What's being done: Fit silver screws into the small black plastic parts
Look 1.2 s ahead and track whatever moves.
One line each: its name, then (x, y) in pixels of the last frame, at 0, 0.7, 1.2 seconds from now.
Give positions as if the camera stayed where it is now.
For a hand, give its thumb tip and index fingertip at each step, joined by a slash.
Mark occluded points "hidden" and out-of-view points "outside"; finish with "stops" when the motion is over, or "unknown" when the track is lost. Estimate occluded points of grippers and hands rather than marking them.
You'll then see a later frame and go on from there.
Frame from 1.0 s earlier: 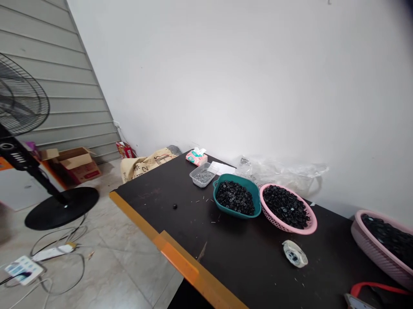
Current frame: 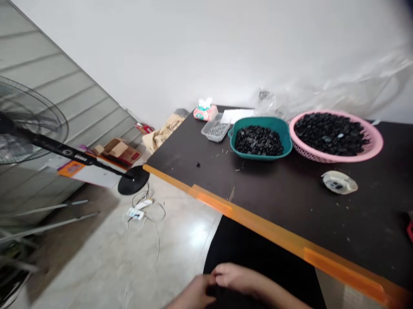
left hand: (226, 305)/(227, 306) (231, 299)/(229, 284) (231, 299)/(232, 288)
right hand: (214, 284)/(210, 285) (220, 263)/(221, 277) (225, 262)/(220, 268)

